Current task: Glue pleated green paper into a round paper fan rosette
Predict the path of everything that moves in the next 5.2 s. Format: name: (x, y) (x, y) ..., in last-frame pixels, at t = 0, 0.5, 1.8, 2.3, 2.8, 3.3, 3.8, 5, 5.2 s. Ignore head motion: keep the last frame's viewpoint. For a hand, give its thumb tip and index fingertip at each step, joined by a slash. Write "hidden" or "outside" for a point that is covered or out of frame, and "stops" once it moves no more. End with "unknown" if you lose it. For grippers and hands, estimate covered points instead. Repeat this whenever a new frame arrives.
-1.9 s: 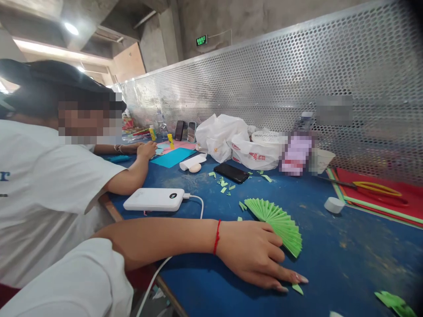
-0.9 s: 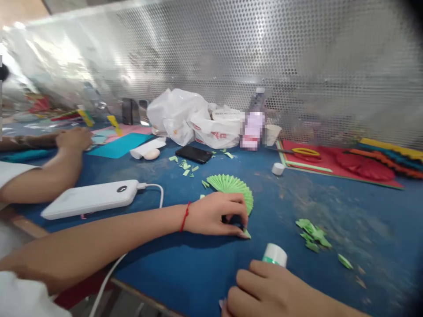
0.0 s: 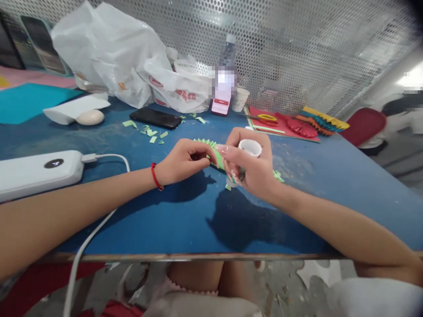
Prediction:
white and green glue stick: (244, 160) (234, 167) (236, 166) (238, 170) (259, 163) (261, 166) (262, 152) (238, 168) (238, 167)
small folded green paper piece: (219, 159) (211, 161) (214, 164) (214, 164) (227, 177) (228, 179) (226, 173) (225, 187) (226, 188)
left hand: (212, 160)/(213, 166) (213, 163)/(212, 170) (214, 166)/(214, 173) (215, 165)/(214, 171) (227, 171)/(223, 186) (229, 178)/(225, 188) (224, 175)/(220, 182) (219, 195)/(214, 196) (219, 197)/(214, 195)
right hand: (216, 144)/(231, 160) (212, 158)/(224, 168) (213, 156)/(227, 167) (215, 161)/(230, 171) (244, 146)/(261, 163) (248, 152)/(261, 168) (238, 137)/(251, 153) (211, 154)/(227, 167) (213, 153)/(227, 166)

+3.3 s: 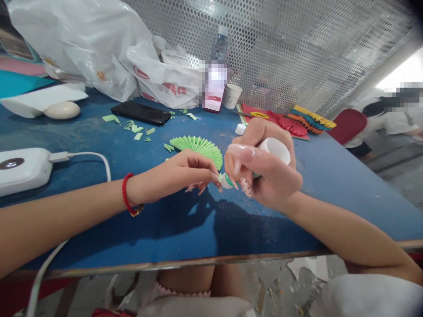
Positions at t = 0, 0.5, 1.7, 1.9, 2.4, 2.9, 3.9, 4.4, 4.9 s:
white and green glue stick: (252, 166) (254, 150) (229, 167) (229, 166) (230, 164) (228, 163) (292, 133) (252, 131) (246, 136)
small folded green paper piece: (219, 179) (217, 173) (216, 187) (217, 188) (218, 186) (215, 186) (212, 167) (211, 157) (206, 135)
left hand: (219, 178)/(216, 189) (215, 175)/(211, 182) (209, 196)/(204, 196) (210, 198)/(205, 196) (210, 197)/(211, 193) (210, 195)/(210, 193) (216, 182)/(215, 182) (217, 157)/(212, 161) (207, 134)/(201, 137)
right hand: (238, 149)/(252, 168) (228, 134)/(243, 151) (199, 153)/(217, 166) (201, 151)/(218, 165) (202, 148)/(219, 162) (200, 154)/(217, 165) (286, 95)/(281, 127) (231, 139)/(234, 140) (213, 141)/(224, 134)

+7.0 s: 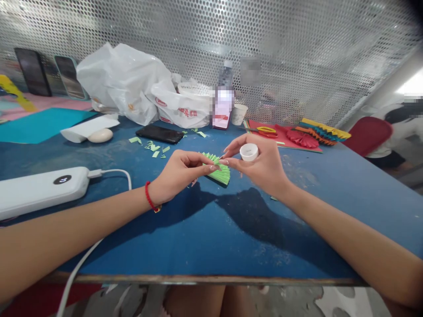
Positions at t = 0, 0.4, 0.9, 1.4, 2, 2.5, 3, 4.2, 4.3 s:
white and green glue stick: (249, 156) (248, 158) (247, 157) (245, 160) (240, 167) (238, 167) (240, 164) (238, 168) (237, 169)
small folded green paper piece: (217, 163) (218, 163) (220, 165) (226, 177) (224, 180) (224, 181) (225, 180) hidden hidden
left hand: (218, 169)/(215, 170) (218, 168)/(216, 170) (219, 170)/(216, 173) (217, 180)/(216, 177) (216, 182)/(215, 181) (217, 179)/(221, 179) (215, 180)/(221, 181) (205, 171)/(200, 160) (206, 172)/(202, 162)
right hand: (220, 162)/(228, 154) (220, 164)/(228, 158) (224, 162)/(229, 158) (233, 170)/(232, 165) (234, 176)/(230, 172) (234, 175)/(229, 170) (234, 172)/(230, 167) (227, 180)/(223, 164) (226, 178)/(223, 165)

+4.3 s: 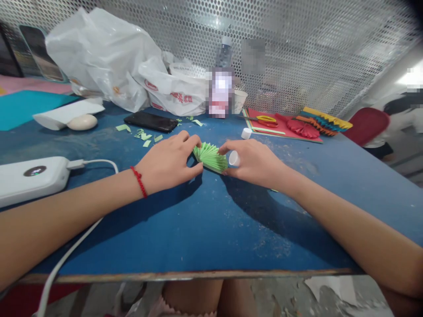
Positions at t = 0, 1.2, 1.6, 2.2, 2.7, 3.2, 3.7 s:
green pleated paper fan: (210, 157) (209, 166) (207, 182) (216, 171) (225, 168) (224, 170) (222, 172)
white and green glue stick: (235, 159) (233, 168) (225, 183) (277, 190) (262, 190) (282, 183) (279, 169)
left hand: (202, 162)/(197, 151) (214, 173)/(209, 160) (215, 182)/(229, 142) (218, 182)/(233, 162) (205, 176)/(221, 178) (203, 178)/(216, 185) (205, 178)/(208, 184)
right hand: (224, 169)/(220, 156) (236, 166)/(221, 160) (231, 178)/(216, 177) (256, 177)/(249, 181) (248, 186)/(239, 181) (253, 185)/(247, 181) (269, 164)/(267, 153)

